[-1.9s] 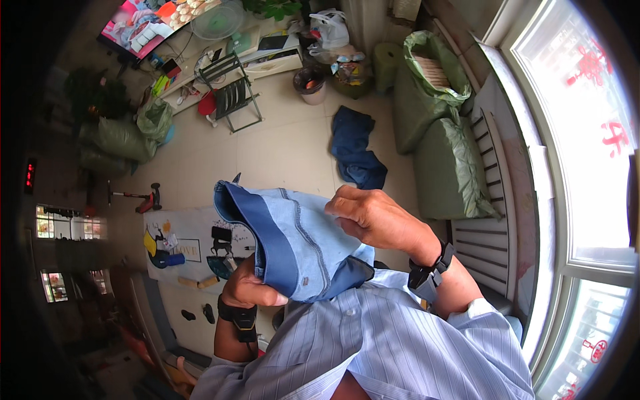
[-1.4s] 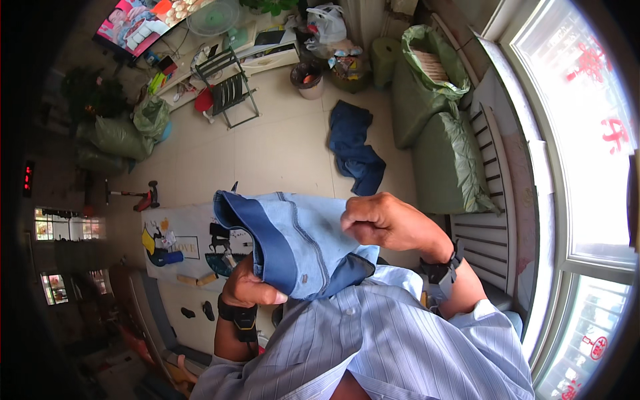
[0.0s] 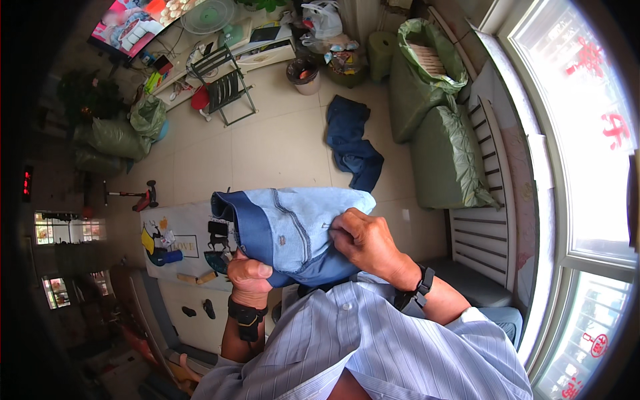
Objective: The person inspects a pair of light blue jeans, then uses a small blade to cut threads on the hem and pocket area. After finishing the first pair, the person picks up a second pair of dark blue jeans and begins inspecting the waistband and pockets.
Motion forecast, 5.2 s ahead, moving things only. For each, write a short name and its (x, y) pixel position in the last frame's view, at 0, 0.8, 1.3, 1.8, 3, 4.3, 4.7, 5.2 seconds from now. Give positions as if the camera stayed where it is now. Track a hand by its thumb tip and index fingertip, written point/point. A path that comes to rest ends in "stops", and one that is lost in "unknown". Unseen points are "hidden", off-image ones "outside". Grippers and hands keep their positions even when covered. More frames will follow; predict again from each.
light blue jeans: (296, 234) (298, 233) (303, 234) (295, 250) (247, 265) (283, 271) (287, 269) (270, 268)
left hand: (259, 272)/(265, 217) (261, 268)/(269, 210) (253, 264)/(261, 210) (229, 257)/(236, 223) (236, 260)/(241, 242) (291, 313)/(300, 302) (292, 315)/(302, 304) (272, 305)/(278, 296)
right hand: (339, 235)/(338, 229) (360, 228)/(356, 228) (374, 222)/(369, 209) (332, 225)/(340, 228) (240, 232)/(241, 237) (257, 237)/(256, 234) (258, 239)/(253, 235) (247, 247)/(249, 246)

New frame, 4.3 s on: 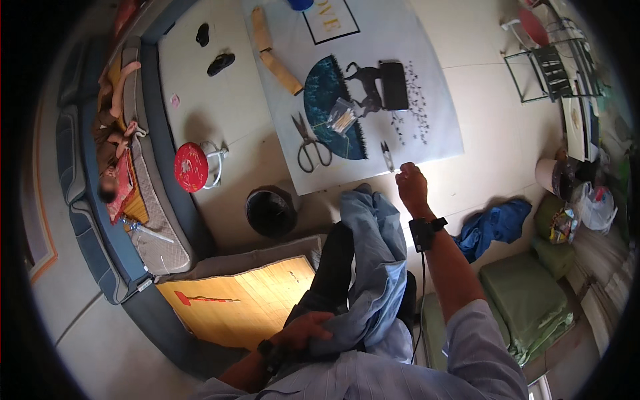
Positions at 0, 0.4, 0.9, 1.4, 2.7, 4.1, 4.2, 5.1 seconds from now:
light blue jeans: (374, 275) (371, 264) (380, 269) (448, 330) outside outside stops
small metal thread snips: (387, 156) (386, 153) (392, 175) (510, 345) outside outside stops
left hand: (327, 337)/(340, 321) (320, 329)/(333, 316) (334, 328)/(346, 314) (417, 361)/(436, 337) outside outside outside outside
right hand: (398, 173)/(402, 168) (388, 164)/(394, 154) (389, 179)/(390, 180) (501, 332)/(493, 335) outside outside stops

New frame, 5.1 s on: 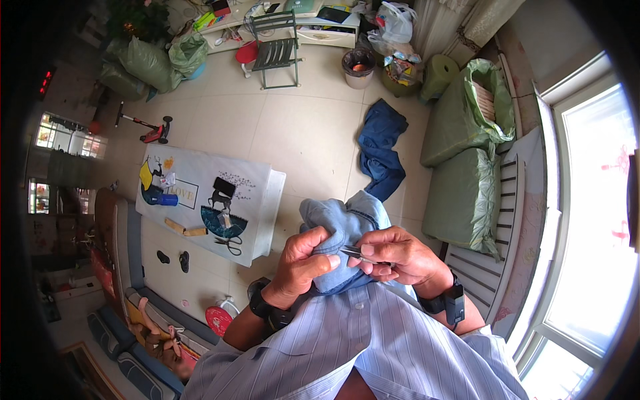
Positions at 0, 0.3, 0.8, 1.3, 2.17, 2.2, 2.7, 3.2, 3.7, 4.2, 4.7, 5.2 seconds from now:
light blue jeans: (343, 235) (344, 233) (344, 232) (342, 240) (376, 237) (379, 237) (393, 227) (420, 223) (455, 218) (466, 219) (444, 211) (435, 190)
small metal thread snips: (358, 255) (358, 254) (353, 252) (371, 231) (414, 203) (419, 204) (456, 228) (509, 265) (539, 288) stops
left hand: (334, 261)/(338, 252) (332, 261)/(341, 248) (336, 258)/(340, 253) (335, 255)/(338, 247) (341, 248)/(349, 234) (342, 248)/(350, 234) (351, 231)/(364, 219) (387, 226)/(399, 212) (418, 220)/(428, 204) (431, 206)/(440, 173) (400, 164)/(401, 143) (340, 159)/(339, 160)
right hand: (365, 248)/(354, 261) (365, 246)/(353, 261) (361, 249)/(354, 261) (365, 251)/(361, 242) (416, 210)/(408, 215) (421, 211)/(413, 216) (455, 230)/(450, 231) (543, 287)/(545, 285) (538, 290)/(542, 288) (529, 273)/(530, 269) (469, 231)/(456, 215) (497, 204)/(483, 175)

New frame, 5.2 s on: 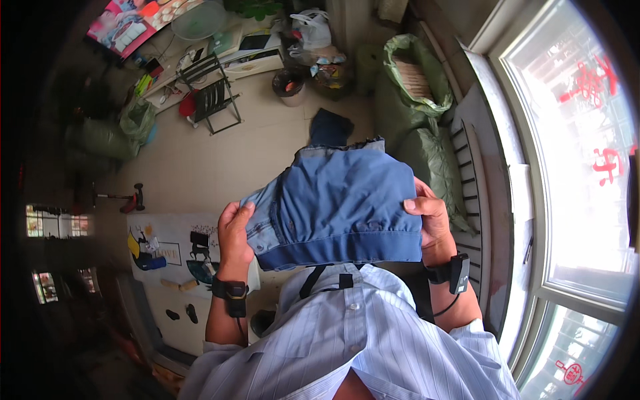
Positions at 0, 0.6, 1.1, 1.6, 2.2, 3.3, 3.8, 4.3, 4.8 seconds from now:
light blue jeans: (338, 208) (307, 207) (297, 210) (321, 218) (357, 234) (367, 237) (367, 234) (368, 230) (381, 229)
left hand: (249, 205)/(249, 206) (229, 217)/(236, 195) (227, 223)/(244, 201) (268, 242)/(284, 214) (318, 275)/(316, 225) (375, 279)/(361, 233) (376, 275)/(360, 230) (373, 269)/(359, 226) (380, 264)/(368, 221)
right hand: (407, 202)/(387, 174) (392, 193)/(375, 165) (381, 211)/(368, 173) (400, 218)/(389, 171) (427, 218)/(422, 185) (402, 266)/(405, 235) (405, 264)/(396, 241) (409, 262)/(406, 238) (424, 247)/(424, 227)

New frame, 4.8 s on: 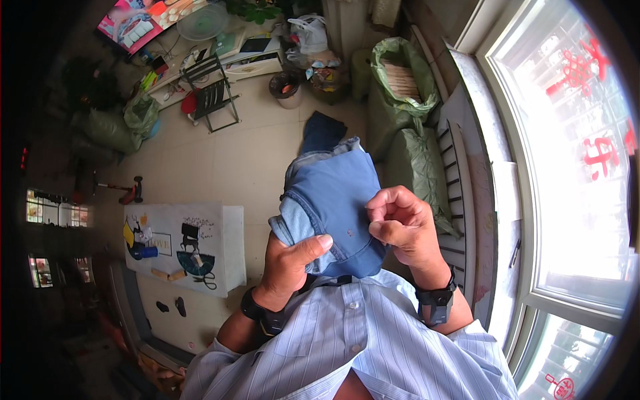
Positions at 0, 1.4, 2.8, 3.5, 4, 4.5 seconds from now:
light blue jeans: (330, 208) (359, 208) (344, 193) stops
small metal thread snips: (514, 254) (515, 247) (376, 224) (365, 222) stops
left hand: (325, 241)/(320, 201) (339, 222)/(339, 196) (337, 225)/(331, 192) stops
right hand: (374, 228)/(374, 207) (514, 255)/(516, 254) (380, 238)/(379, 221) (369, 238)/(371, 221) stops

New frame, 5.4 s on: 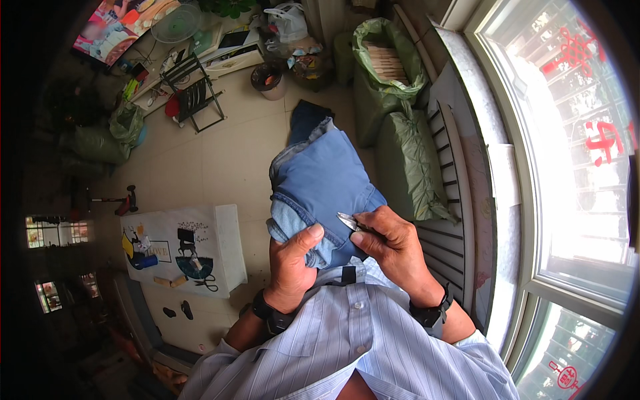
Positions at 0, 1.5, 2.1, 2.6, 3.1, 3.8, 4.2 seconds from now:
light blue jeans: (322, 195) (320, 200) (321, 201) (323, 200) (320, 202) (331, 206) (332, 210)
small metal thread snips: (352, 223) (352, 228) (377, 218) (355, 229) (353, 230) (467, 192) (507, 228)
left hand: (314, 230)/(310, 202) (311, 235)/(309, 205) (308, 236)/(302, 198) (312, 241)/(305, 202) (312, 241)/(307, 204) (302, 238)/(299, 197) (289, 227)/(292, 196)
right hand: (355, 239)/(356, 221) (355, 244)/(357, 229) (376, 228)/(374, 220) (362, 245)/(363, 229) (359, 243)/(361, 231) (463, 201)/(464, 191) (505, 231)/(509, 229)

